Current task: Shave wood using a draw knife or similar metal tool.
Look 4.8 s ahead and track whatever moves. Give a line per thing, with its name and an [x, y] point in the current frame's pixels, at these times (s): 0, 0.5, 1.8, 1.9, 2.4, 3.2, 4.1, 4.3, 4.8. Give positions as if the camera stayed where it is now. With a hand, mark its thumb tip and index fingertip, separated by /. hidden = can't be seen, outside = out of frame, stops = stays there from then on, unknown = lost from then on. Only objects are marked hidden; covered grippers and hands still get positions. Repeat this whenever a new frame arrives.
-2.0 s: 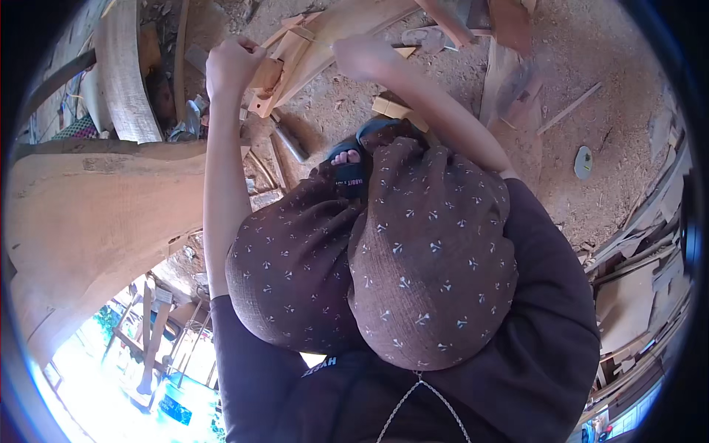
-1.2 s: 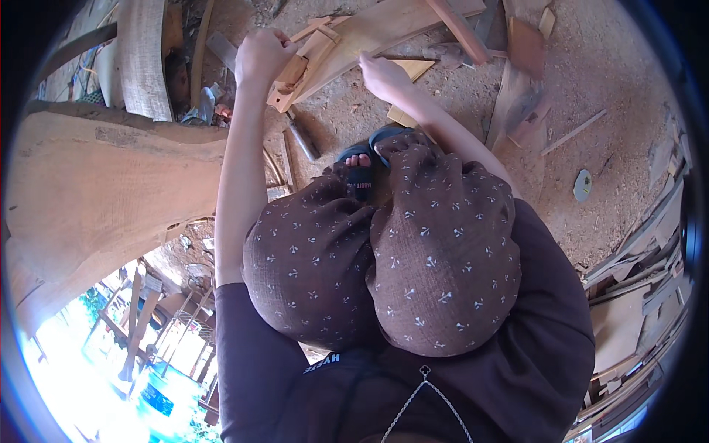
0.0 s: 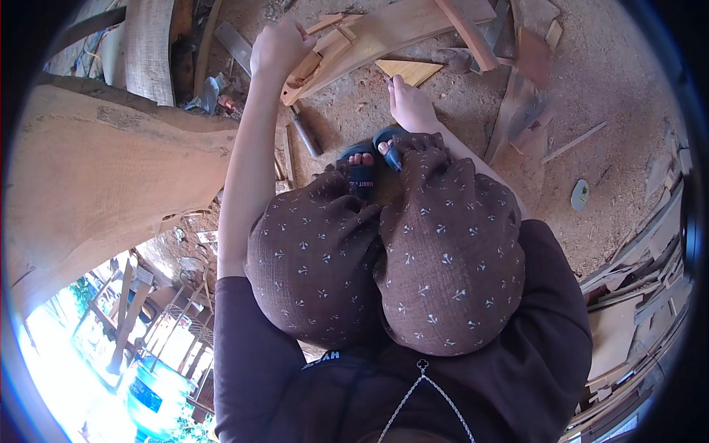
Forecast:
thin metal hand saw: [368, 58] [355, 49] [370, 68] [368, 67] [374, 74] [353, 40] [357, 40] [357, 39] [353, 35]
right hand: [391, 90]/[398, 88] [373, 74]/[379, 75] [392, 96]/[397, 97] [395, 97]/[399, 96] [400, 110]/[402, 106] [378, 77]/[377, 74] [382, 84]/[382, 78] [378, 82]/[378, 77] [378, 74]/[377, 69]

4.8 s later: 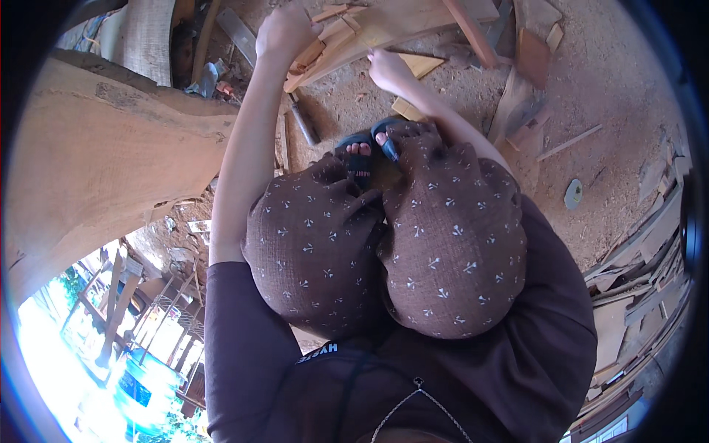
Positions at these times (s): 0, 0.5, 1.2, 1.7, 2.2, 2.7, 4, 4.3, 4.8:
thin metal hand saw: [352, 28] [348, 25] [360, 48] [360, 43] [350, 37] [364, 47] [364, 39] [366, 58] [357, 50]
right hand: [375, 66]/[374, 62] [371, 62]/[372, 61] [385, 88]/[386, 84] [380, 82]/[381, 80] [376, 74]/[376, 72] [387, 77]/[394, 81] [383, 69]/[386, 71] [390, 83]/[389, 82] [376, 78]/[382, 85]

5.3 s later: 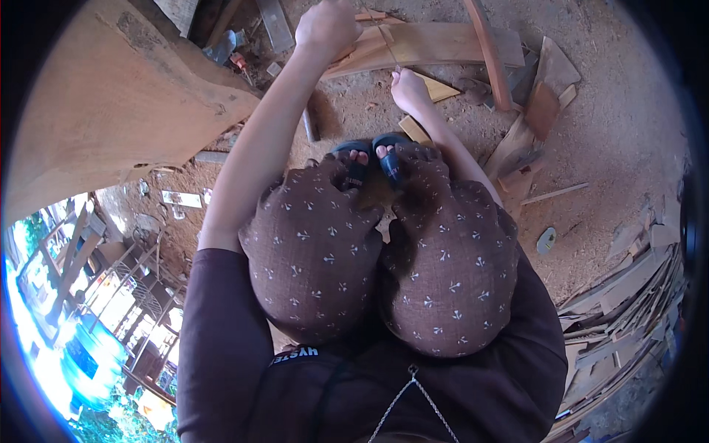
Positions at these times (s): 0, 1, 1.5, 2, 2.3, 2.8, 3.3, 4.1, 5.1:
thin metal hand saw: [384, 42] [390, 55] [394, 53] [396, 42] [389, 54] [392, 52] [415, 67] [404, 54] [398, 64]
joined wooden block workpiece: [354, 53] [350, 54] [353, 51] [359, 50] [357, 53] [342, 67] [351, 65] [338, 61] [335, 63]
left hand: [355, 26]/[344, 26] [351, 28]/[338, 31] [353, 26]/[342, 27] [352, 29]/[342, 32] [360, 35]/[345, 34] [399, 95]/[393, 72] [410, 94]/[387, 61] [390, 84]/[382, 73] [381, 86]/[369, 66]
right hand: [394, 74]/[397, 81] [401, 88]/[403, 91] [402, 83]/[405, 88] [399, 78]/[402, 82] [397, 81]/[401, 86] [411, 87]/[416, 91] [431, 103]/[432, 102] [422, 89]/[424, 83] [420, 107]/[423, 102]

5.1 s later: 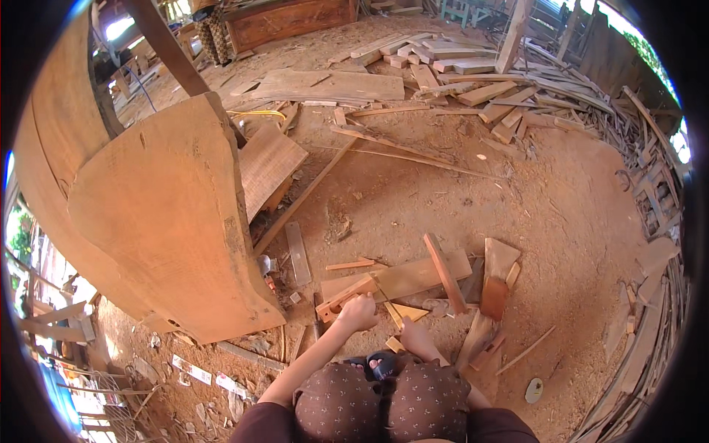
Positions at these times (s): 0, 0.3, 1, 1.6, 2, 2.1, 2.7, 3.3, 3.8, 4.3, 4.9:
right hand: [403, 328]/[405, 324] [398, 318]/[399, 314] [407, 328]/[409, 324] [406, 332]/[408, 327] [390, 314]/[394, 310] [402, 325]/[405, 323] [405, 323]/[408, 318] stops

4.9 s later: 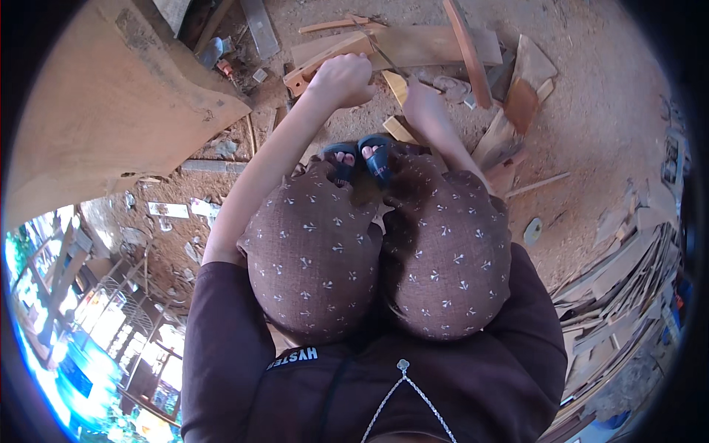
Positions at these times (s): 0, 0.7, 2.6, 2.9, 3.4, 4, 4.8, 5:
thin metal hand saw: [388, 60] [386, 49] [399, 82] [397, 79] [389, 69] [396, 68] [396, 67] [389, 54]
joined wooden block workpiece: [325, 62] [345, 50] [325, 62] [348, 59] stops
left hand: [370, 85]/[360, 69] [367, 77]/[364, 58] [303, 11]/[292, 17] [348, 44]/[322, 21] [359, 68]/[334, 29] unknown
right hand: [412, 95]/[414, 92] [391, 81]/[394, 79] [416, 115]/[418, 118] [409, 114]/[412, 114] [405, 110]/[408, 110] [416, 123]/[421, 119] [416, 117]/[421, 116] [403, 93]/[409, 92]

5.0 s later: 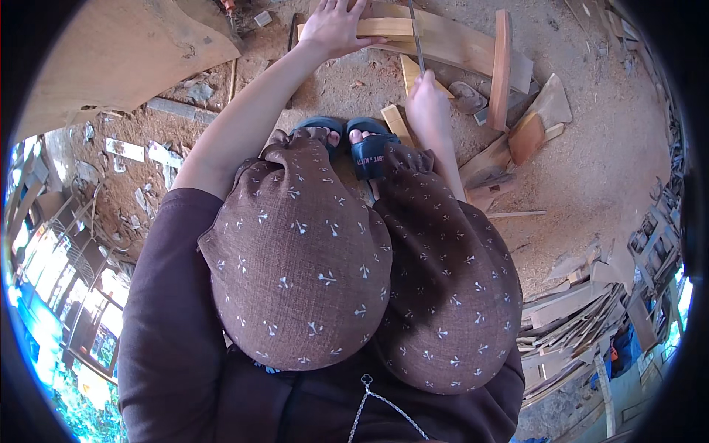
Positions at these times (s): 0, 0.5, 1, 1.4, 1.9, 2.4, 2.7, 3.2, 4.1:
thin metal hand saw: [417, 39] [419, 52] [415, 35] [417, 58] [415, 54] [410, 42] [411, 35] [417, 33] [421, 63]
right hand: [416, 84]/[422, 85] [421, 103]/[425, 109] [413, 77]/[416, 80] [420, 116]/[425, 117] [418, 107]/[423, 107] [409, 86]/[414, 87] [409, 84]/[413, 86] [415, 76]/[420, 77] [425, 116]/[428, 118]

